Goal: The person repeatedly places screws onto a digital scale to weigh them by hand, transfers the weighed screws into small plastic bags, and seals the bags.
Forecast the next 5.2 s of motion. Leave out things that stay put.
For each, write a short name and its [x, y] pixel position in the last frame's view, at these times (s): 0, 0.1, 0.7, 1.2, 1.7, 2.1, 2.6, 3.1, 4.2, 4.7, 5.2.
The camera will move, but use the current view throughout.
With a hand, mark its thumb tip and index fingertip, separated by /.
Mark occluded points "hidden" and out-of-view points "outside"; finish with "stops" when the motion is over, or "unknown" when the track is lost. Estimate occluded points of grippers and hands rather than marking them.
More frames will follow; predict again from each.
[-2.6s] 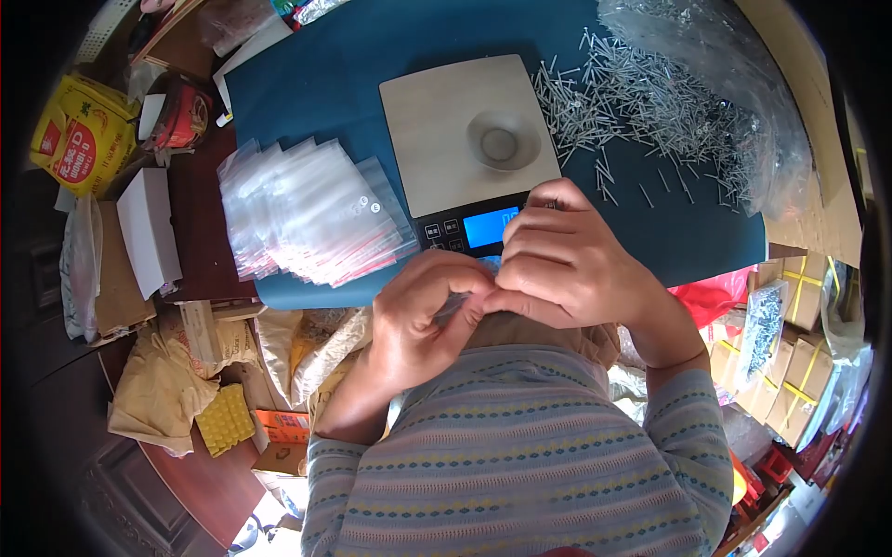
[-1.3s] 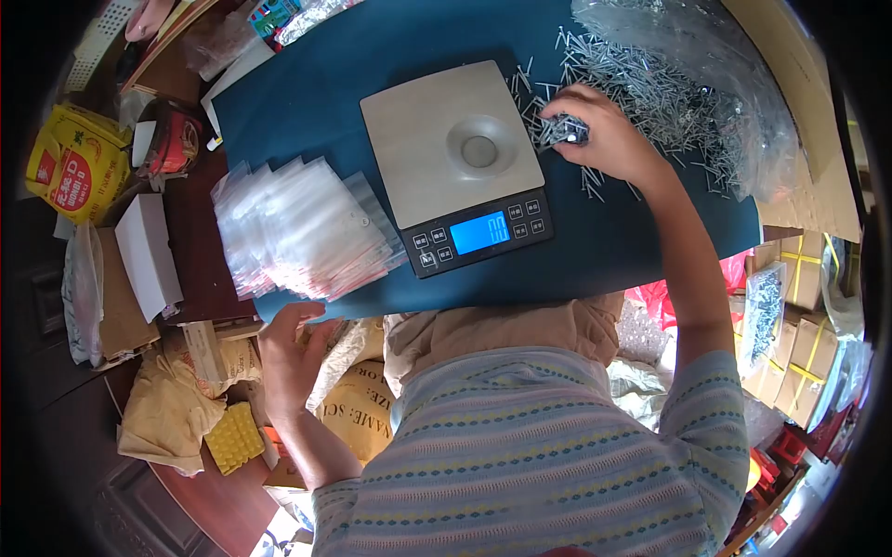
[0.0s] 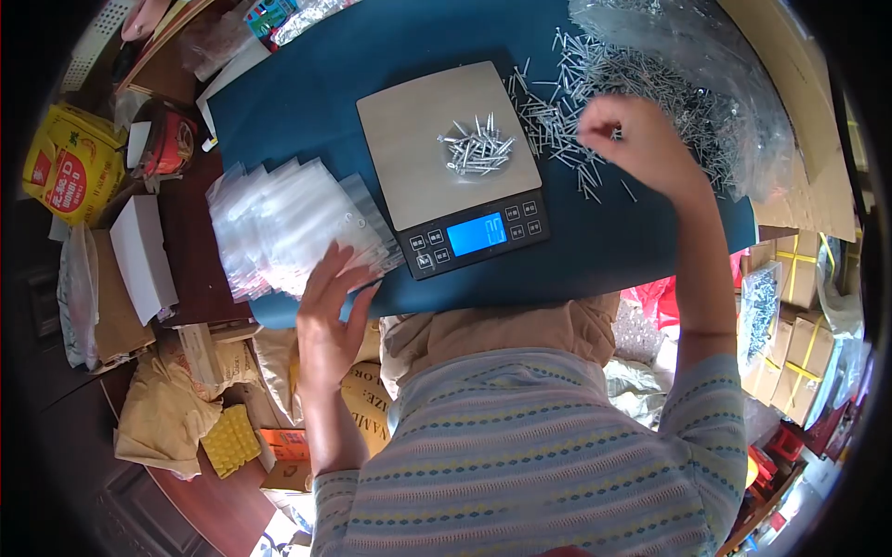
small clear zip bag: hidden [368, 218] [357, 236] [393, 273] [491, 331] [511, 329] [492, 346] [491, 343] [498, 330] stops
pinch of silver screws: [588, 178] [589, 180] [589, 157] [507, 138] hidden hidden hidden hidden hidden hidden hidden
few silver screws: hidden hidden hidden hidden hidden hidden hidden [633, 182] [674, 166] [666, 163] [636, 159]
left hand: [365, 288]/[362, 271] [368, 275]/[368, 254] [333, 265]/[336, 255] [378, 280]/[368, 256] [474, 353]/[481, 345] [504, 377]/[493, 364] [497, 377]/[479, 376] [494, 371]/[469, 371] [494, 361]/[475, 364] [497, 358]/[478, 359] [496, 357]/[477, 356]
right hand: [580, 141]/[588, 131] [590, 171]/[607, 161] [580, 167]/[586, 159] [495, 157]/[501, 123] [505, 336]/[520, 322] [527, 336]/[549, 330] [578, 196]/[581, 188] [638, 192]/[648, 186] [673, 157]/[678, 154] [668, 164]/[671, 158] [636, 170]/[639, 162]

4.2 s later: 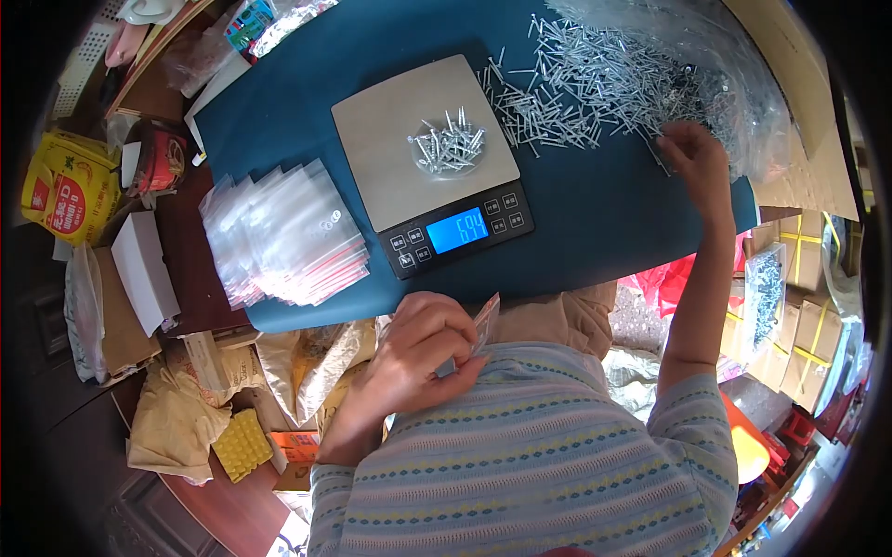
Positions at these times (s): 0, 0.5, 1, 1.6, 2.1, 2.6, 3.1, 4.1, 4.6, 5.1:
small clear zip bag: [477, 327] [477, 324] [475, 322] [473, 315] [494, 348] [477, 342] [460, 310] [465, 283] [482, 284] [468, 282]
few silver screws: [663, 148] [656, 145] [621, 143] [463, 144] hidden hidden hidden hidden hidden hidden
left hand: [476, 359]/[454, 362] [479, 355]/[457, 357] [478, 355]/[456, 354] [473, 350]/[451, 348] [486, 377]/[475, 365] [459, 377]/[454, 369] [465, 345]/[460, 337] [455, 313]/[454, 306] [474, 323]/[477, 317] [459, 314]/[458, 307]
right hand: [662, 139]/[667, 135] [658, 146]/[662, 140] [621, 154]/[625, 145] [468, 154]/[462, 135] [508, 367]/[494, 347] [519, 347]/[505, 330] [461, 176]/[464, 94] [499, 176]/[503, 115] [600, 158]/[606, 151] [449, 197]/[452, 115]

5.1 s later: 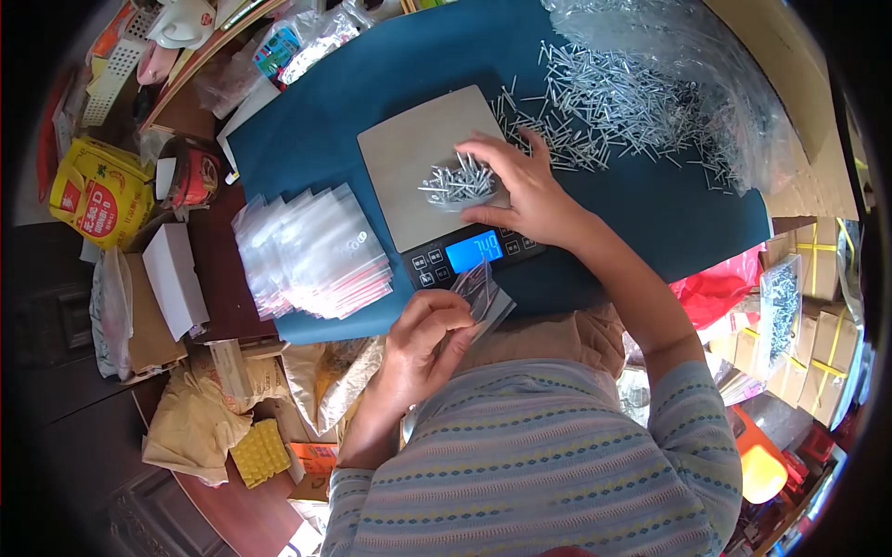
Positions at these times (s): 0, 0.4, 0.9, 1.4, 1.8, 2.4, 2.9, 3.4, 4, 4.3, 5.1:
small clear plastic cup: [463, 184] [491, 203] [459, 252] [452, 179] stops
small clear zip bag: [481, 298] [475, 296] [445, 293] [433, 285] [483, 352] [500, 332] [489, 334] [352, 370] hidden hidden hidden
handful of silver screws: [460, 182] [487, 199] [458, 245] [433, 287] [480, 355] [487, 342] [493, 331] [351, 370] hidden hidden hidden
handful of silver screws: hidden hidden hidden hidden hidden hidden hidden [535, 141] [571, 143] [574, 143] [579, 143]
left hand: [472, 328]/[470, 321] [464, 312]/[462, 304] [458, 280]/[460, 272] [415, 313]/[409, 306] [463, 377]/[464, 370] [492, 355]/[493, 344] [442, 350]/[440, 340] [329, 381]/[328, 376] [330, 360]/[325, 352] [344, 337]/[341, 332] [382, 279]/[375, 260]
right hand: [465, 220]/[466, 144] [493, 245]/[458, 176] [472, 254]/[431, 244] [471, 236]/[470, 193] [522, 345]/[533, 334] [502, 353]/[517, 344] [509, 370]/[551, 348] [545, 188]/[507, 98] [568, 158]/[559, 130] [535, 179]/[529, 158] [564, 150]/[576, 128]

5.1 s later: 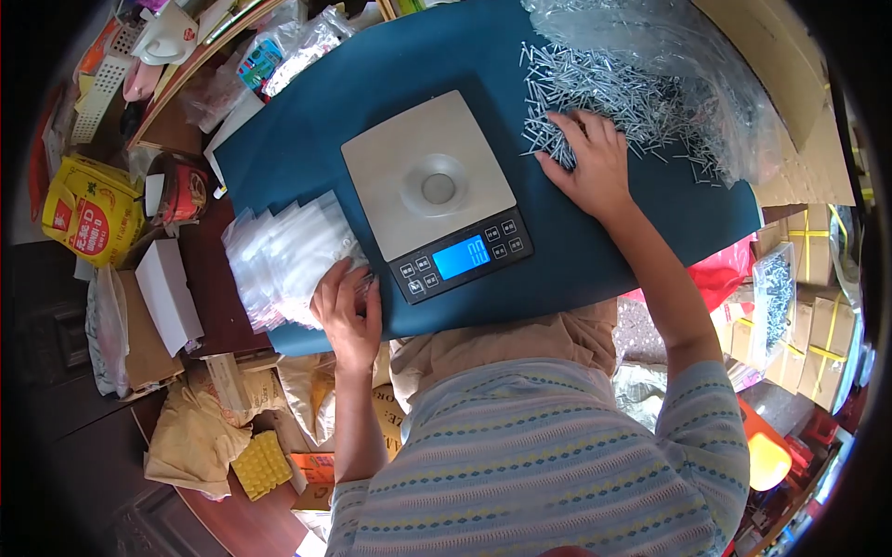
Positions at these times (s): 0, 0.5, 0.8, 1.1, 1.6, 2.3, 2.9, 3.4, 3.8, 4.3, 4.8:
small clear zip bag: hidden hidden hidden hidden hidden [339, 253] [339, 253] [339, 253] [345, 258] [345, 261] [395, 307]
handful of silver screws: [563, 143] [574, 133] [583, 100] [514, 101] [446, 196] [435, 195] stops
left hand: [371, 288]/[363, 269] [369, 287]/[360, 269] [378, 278]/[355, 256] [443, 219]/[380, 165] [469, 218]/[427, 123] [351, 303]/[342, 276] [343, 293]/[342, 280] [338, 289]/[339, 280] [356, 289]/[350, 276] [337, 286]/[339, 271] [364, 333]/[374, 298]
right hand: [547, 151]/[558, 128] [559, 130]/[557, 118] [583, 65]/[560, 66] [510, 62]/[492, 70] [430, 194]/[428, 184] [573, 169]/[567, 162] [545, 133]/[549, 128] [476, 203]/[464, 172] [447, 187]/[445, 176] [527, 150]/[524, 129] [455, 310]/[439, 274]

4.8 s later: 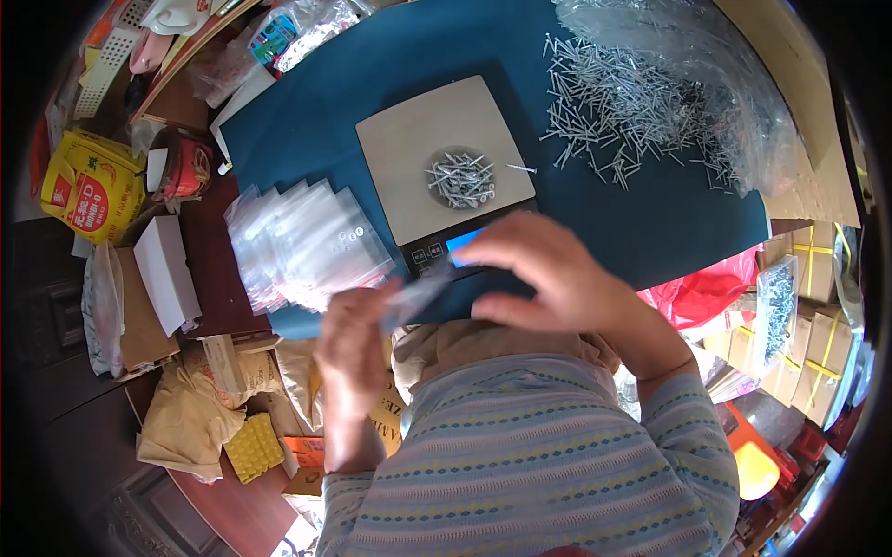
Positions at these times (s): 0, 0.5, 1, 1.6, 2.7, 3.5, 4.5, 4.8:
small clear zip bag: [418, 295] [491, 346] [502, 345] [465, 318] [467, 312] [453, 295] [430, 290] [442, 298]
left hand: [373, 320]/[387, 284] [499, 368]/[485, 362] [504, 357]/[483, 351] [469, 348]/[443, 364] [468, 342]/[443, 358] [455, 329]/[441, 326] [430, 310]/[419, 310] [444, 317]/[434, 315]
right hand: [475, 301]/[462, 263] [493, 338]/[508, 330] [494, 332]/[509, 322] [527, 184]/[534, 155] [448, 183]/[455, 178] [568, 139]/[574, 127] [486, 188]/[488, 149] [462, 229]/[465, 142]

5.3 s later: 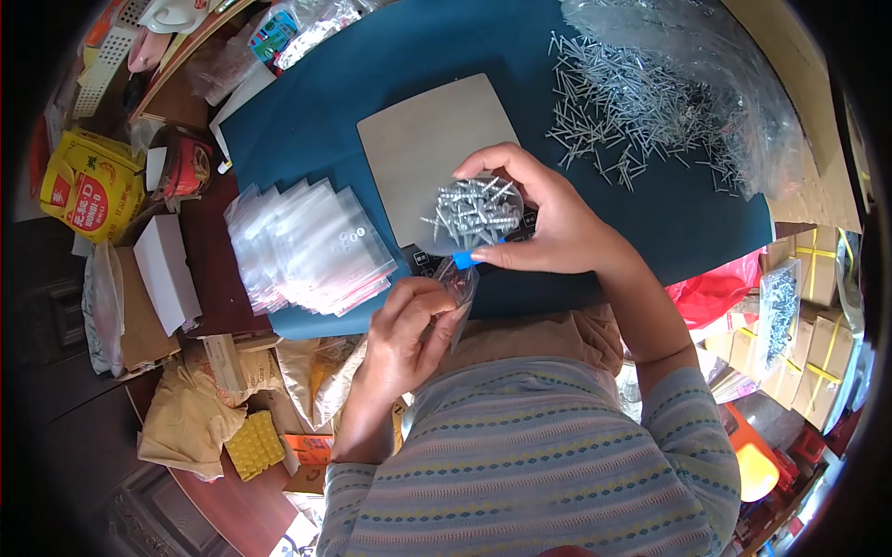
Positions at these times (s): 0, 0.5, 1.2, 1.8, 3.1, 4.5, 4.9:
small clear plastic cup: [481, 213] [498, 240] [503, 235] [493, 259] [460, 179] stops
small clear zip bag: [454, 295] [455, 286] [462, 286] [467, 300] [476, 303] [497, 335] [419, 396]
handful of silver screws: [477, 212] [501, 237] [506, 232] hidden [471, 305] hidden hidden
left hand: [457, 309]/[452, 304] [464, 301]/[459, 296] [469, 304]/[465, 298] [478, 303]/[490, 291] [458, 319]/[455, 319] [399, 359]/[393, 353] [428, 403]/[421, 387]
right hand: [482, 256]/[463, 179] [509, 263]/[469, 213] [519, 264]/[480, 216] [508, 272]/[460, 261] [511, 289]/[514, 275] [508, 372]/[546, 349] [439, 399]/[450, 387]

